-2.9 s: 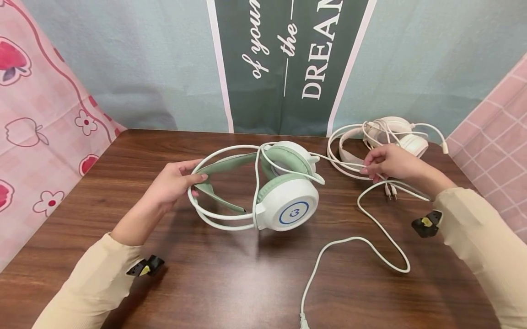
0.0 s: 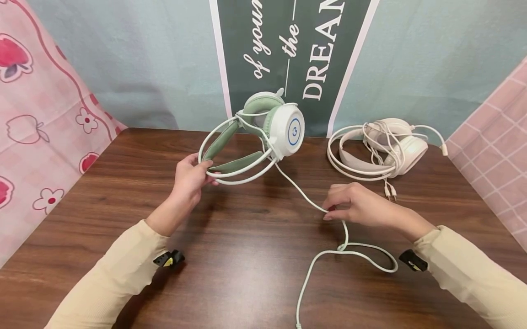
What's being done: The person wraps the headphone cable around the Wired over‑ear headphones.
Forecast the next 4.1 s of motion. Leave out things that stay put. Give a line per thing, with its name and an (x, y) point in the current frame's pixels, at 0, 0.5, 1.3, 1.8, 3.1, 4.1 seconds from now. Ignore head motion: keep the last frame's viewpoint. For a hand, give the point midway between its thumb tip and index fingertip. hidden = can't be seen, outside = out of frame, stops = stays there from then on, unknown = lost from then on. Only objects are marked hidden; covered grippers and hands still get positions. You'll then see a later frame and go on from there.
green and white wired headphones: (255, 139) (260, 147) (269, 157) (274, 170) (276, 182) (274, 183)
left hand: (214, 159) (218, 157) (225, 157) (231, 160) (231, 163) (228, 165)
right hand: (331, 221) (324, 222) (324, 203) (327, 195) (339, 189) (344, 176)

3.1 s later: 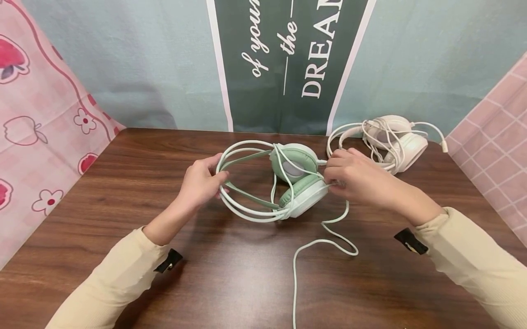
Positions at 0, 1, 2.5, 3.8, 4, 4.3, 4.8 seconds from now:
green and white wired headphones: (275, 181) (273, 182) (277, 191) (273, 192) (273, 192) (275, 195) (281, 200)
left hand: (229, 163) (227, 165) (234, 172) (229, 172) (230, 174) (233, 176) (238, 180)
right hand: (338, 187) (343, 174) (349, 166) (361, 156) (359, 151) (353, 144) (343, 140)

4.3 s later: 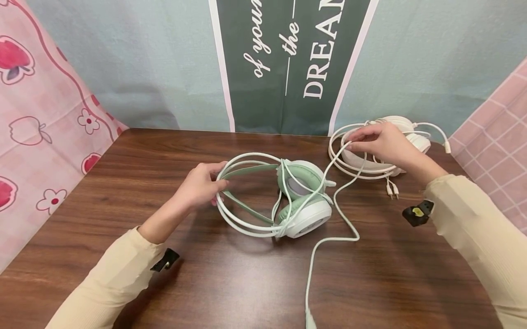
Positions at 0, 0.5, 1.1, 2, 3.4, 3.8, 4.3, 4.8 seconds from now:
green and white wired headphones: (277, 196) (282, 201) (282, 207) (294, 217) (288, 211) (283, 195) (272, 181) (265, 175)
left hand: (235, 176) (239, 181) (241, 180) (254, 184) (244, 178) (235, 169) (222, 160) (214, 157)
right hand: (355, 144) (344, 140) (354, 140) (333, 135) (339, 169) (343, 170) (344, 176) (351, 188)

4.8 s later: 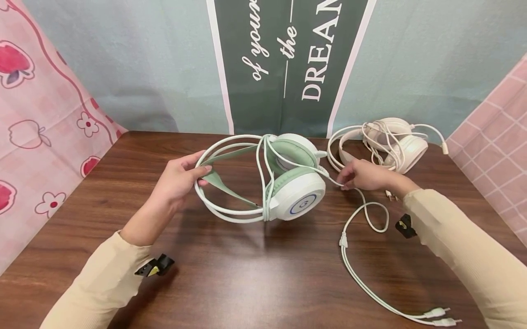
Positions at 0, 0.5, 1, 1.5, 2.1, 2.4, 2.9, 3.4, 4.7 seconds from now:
green and white wired headphones: (263, 177) (249, 166) (245, 168) (233, 160) (229, 160) (231, 156) (242, 146) (251, 144) (257, 156)
left hand: (213, 159) (198, 156) (194, 158) (180, 157) (178, 157) (183, 158) (198, 160) (208, 157) (212, 153)
right hand: (349, 189) (359, 190) (369, 189) (377, 199) (369, 200) (356, 204) (341, 215) (329, 238) (331, 187)

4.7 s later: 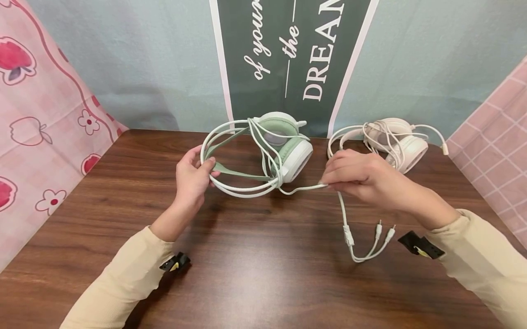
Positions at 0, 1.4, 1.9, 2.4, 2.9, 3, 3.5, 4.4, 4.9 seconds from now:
green and white wired headphones: (259, 155) (267, 178) (265, 180) (262, 182) (262, 184) (263, 186) (261, 189) (263, 198) (269, 206)
left hand: (214, 152) (223, 160) (220, 161) (215, 160) (214, 162) (215, 163) (216, 165) (219, 170) (227, 176)
right hand: (333, 187) (342, 163) (347, 155) (347, 149) (347, 148) (346, 150) (349, 151) (340, 145) (331, 147)

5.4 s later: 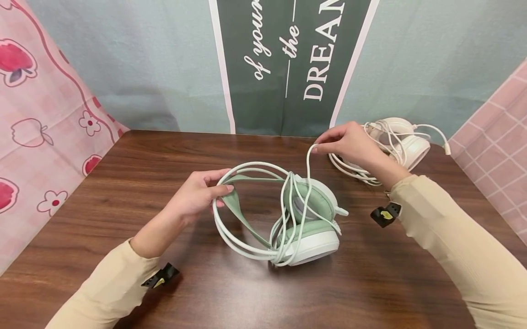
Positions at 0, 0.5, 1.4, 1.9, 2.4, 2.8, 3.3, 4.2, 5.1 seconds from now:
green and white wired headphones: (278, 215) (291, 218) (288, 201) (282, 186) (274, 151) (259, 131) (244, 126) (251, 146) (266, 162)
left hand: (238, 182) (248, 181) (235, 173) (227, 162) (211, 145) (199, 138) (188, 141) (202, 148) (220, 156)
right hand: (319, 149) (312, 159) unknown

